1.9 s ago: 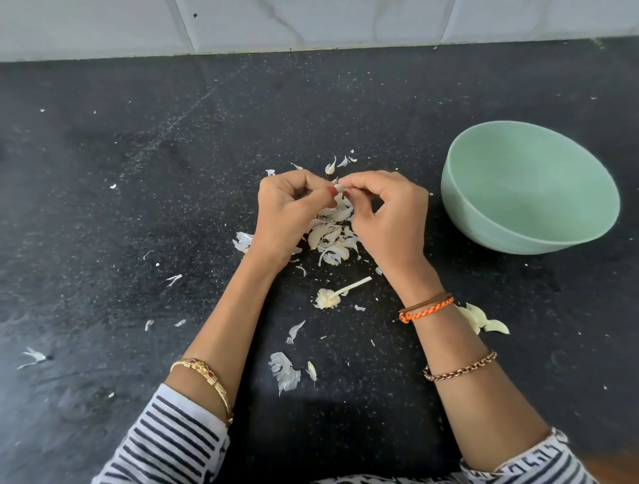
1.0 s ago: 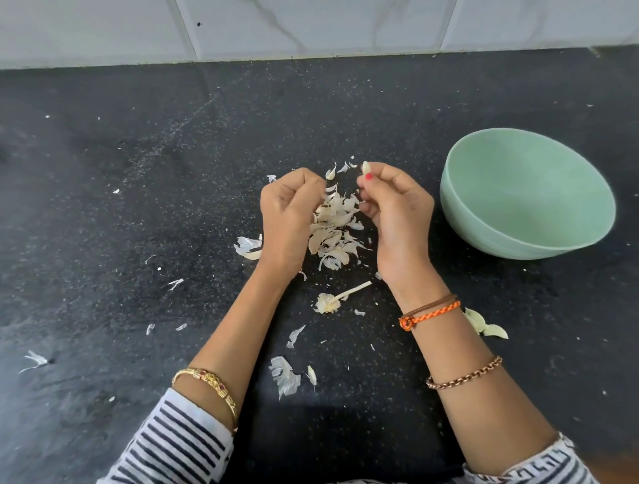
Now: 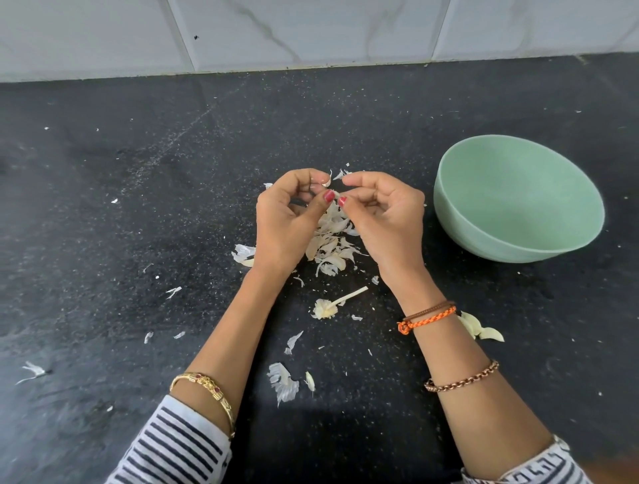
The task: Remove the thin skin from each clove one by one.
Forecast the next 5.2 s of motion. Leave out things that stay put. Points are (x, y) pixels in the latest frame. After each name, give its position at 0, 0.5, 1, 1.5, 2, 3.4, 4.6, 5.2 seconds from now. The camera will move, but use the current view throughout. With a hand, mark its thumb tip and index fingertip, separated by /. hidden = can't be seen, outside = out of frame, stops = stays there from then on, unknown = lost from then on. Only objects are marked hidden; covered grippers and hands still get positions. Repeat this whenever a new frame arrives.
small garlic clove: (335, 197) (334, 201) (335, 196) (340, 196) (356, 179) (335, 196) (342, 190) (322, 181)
left hand: (329, 193)/(329, 176) (327, 198)/(334, 183) (329, 193)/(324, 187) (333, 200)/(335, 199) (338, 198)/(345, 198) (324, 179)/(322, 202) (329, 180)/(339, 207) (314, 177)/(322, 174)
right hand: (343, 197)/(341, 180) (338, 200)/(339, 182) (341, 198)/(342, 182) (345, 200)/(347, 186) (357, 187)/(357, 176) (336, 198)/(349, 183) (347, 190)/(355, 181) (331, 201)/(337, 188)

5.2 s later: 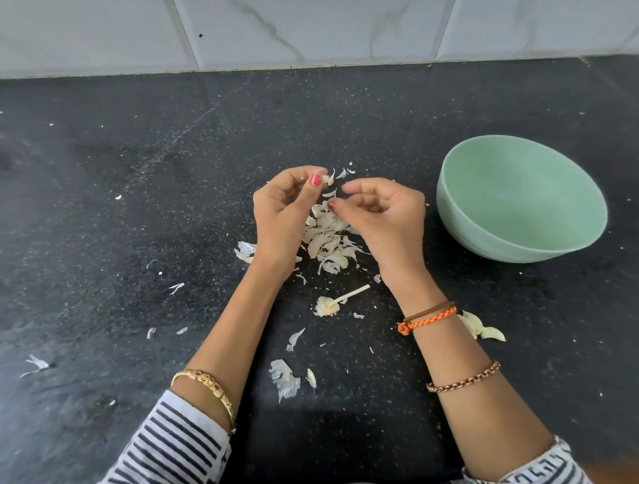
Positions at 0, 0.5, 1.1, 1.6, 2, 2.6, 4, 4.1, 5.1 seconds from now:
small garlic clove: (326, 180) (339, 184) (336, 188) (336, 190) (339, 189) (364, 180) hidden hidden hidden
left hand: (317, 175)/(325, 172) (330, 183)/(339, 179) (329, 182)/(339, 191) (330, 183)/(341, 192) (327, 182)/(339, 195) (335, 194)/(323, 229) (333, 230)/(348, 209) (321, 225)/(336, 203) (296, 195)/(305, 198)
right hand: (334, 199)/(340, 186) (342, 190)/(337, 186) (340, 191)/(333, 178) (343, 190)/(334, 175) (344, 189)/(335, 184) (367, 172)/(360, 176) (450, 305)/(442, 283) (418, 274)/(409, 256) (315, 247)/(306, 230)

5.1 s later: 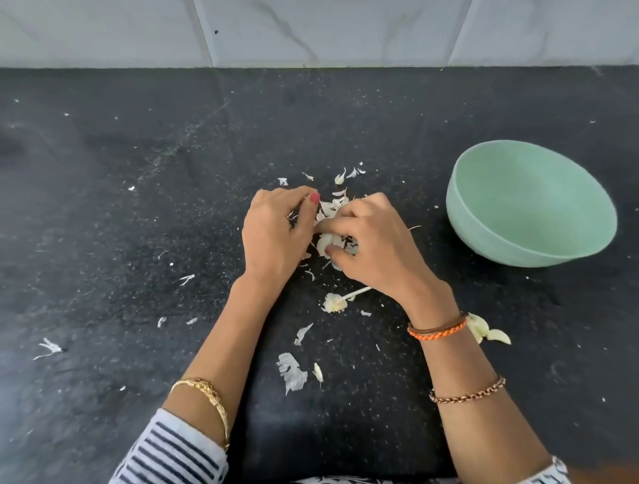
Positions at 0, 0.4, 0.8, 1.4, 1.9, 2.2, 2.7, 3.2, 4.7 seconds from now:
curved garlic clove: (326, 242) (334, 236) (340, 210) (343, 210) (344, 204) (340, 206) (339, 204) (337, 213) (334, 209)
left hand: (308, 191)/(316, 195) (307, 196)/(315, 188) (326, 202)/(339, 200) (337, 202)/(346, 205) (342, 197)/(343, 184) (340, 198)/(344, 190) (331, 193)/(338, 184) (324, 201)/(344, 196) (320, 210)/(327, 193)
right hand: (324, 245)/(315, 227) (325, 237)/(324, 227) (345, 212)/(339, 199) (344, 212)/(345, 206) (342, 204)/(346, 201) (337, 209)/(337, 198) (336, 208)/(333, 203) (342, 213)/(340, 214) (354, 201)/(350, 215)

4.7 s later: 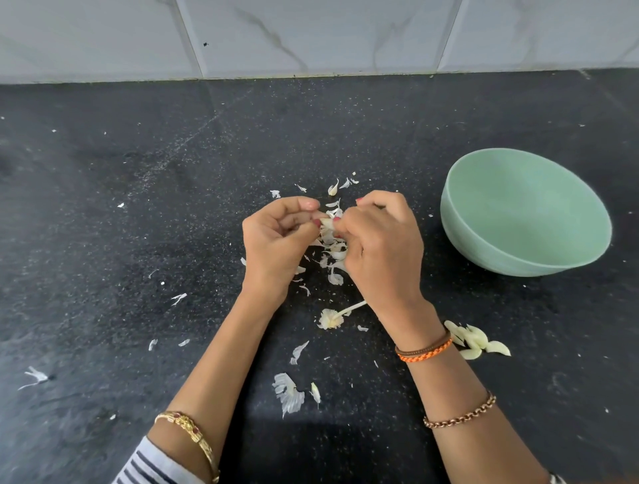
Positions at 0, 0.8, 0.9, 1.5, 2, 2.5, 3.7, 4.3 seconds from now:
curved garlic clove: (327, 223) (326, 220) (326, 219) (329, 225) (331, 228) (333, 217) (332, 220) (343, 214)
left hand: (314, 224)/(319, 207) (314, 222)/(304, 208) (315, 225)/(301, 212) (321, 223)/(311, 209) (325, 223)/(322, 195) (319, 205)/(319, 203) (328, 214)/(320, 213) (336, 217)/(338, 210)
right hand: (348, 214)/(344, 229) (349, 208)/(335, 220) (350, 208)/(336, 219) (334, 229)/(323, 229) (336, 235)/(329, 236) (335, 224)/(328, 218) (333, 223)/(333, 225) (353, 217)/(355, 218)

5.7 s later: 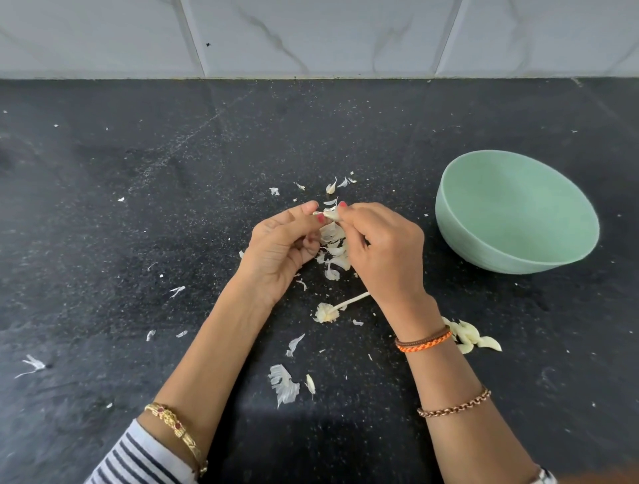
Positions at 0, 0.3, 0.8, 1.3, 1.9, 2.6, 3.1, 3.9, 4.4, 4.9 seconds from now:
left hand: (327, 219)/(320, 207) (329, 223)/(323, 204) (328, 222)/(328, 205) (327, 225)/(328, 210) (320, 224)/(318, 218) (305, 208)/(303, 197) (322, 215)/(325, 204) (316, 211)/(316, 209) (321, 216)/(318, 206) (318, 220)/(311, 208)
right hand: (347, 204)/(343, 215) (351, 203)/(347, 215) (352, 206)/(345, 222) (350, 211)/(344, 223) (350, 216)/(340, 224) (341, 211)/(336, 200) (346, 211)/(333, 194) (338, 209)/(326, 202) (343, 208)/(333, 217) (339, 216)/(332, 206)

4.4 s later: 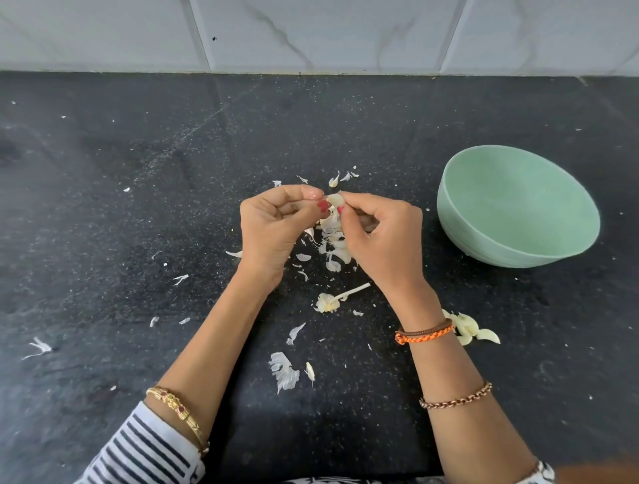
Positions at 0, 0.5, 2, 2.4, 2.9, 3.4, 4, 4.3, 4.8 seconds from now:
left hand: (324, 207)/(321, 197) (321, 211)/(314, 199) (320, 203)/(315, 186) (320, 213)/(307, 196) (318, 210)/(302, 210) (324, 202)/(311, 191) (330, 182)/(333, 185) (332, 183)/(331, 187) (338, 189)/(331, 202)
right hand: (345, 200)/(335, 209) (341, 207)/(334, 198) (346, 201)/(332, 200) (348, 205)/(332, 196) (337, 210)/(331, 196) (351, 190)/(344, 185) (348, 196)/(340, 185) (335, 200)/(328, 192) (331, 210)/(330, 209)

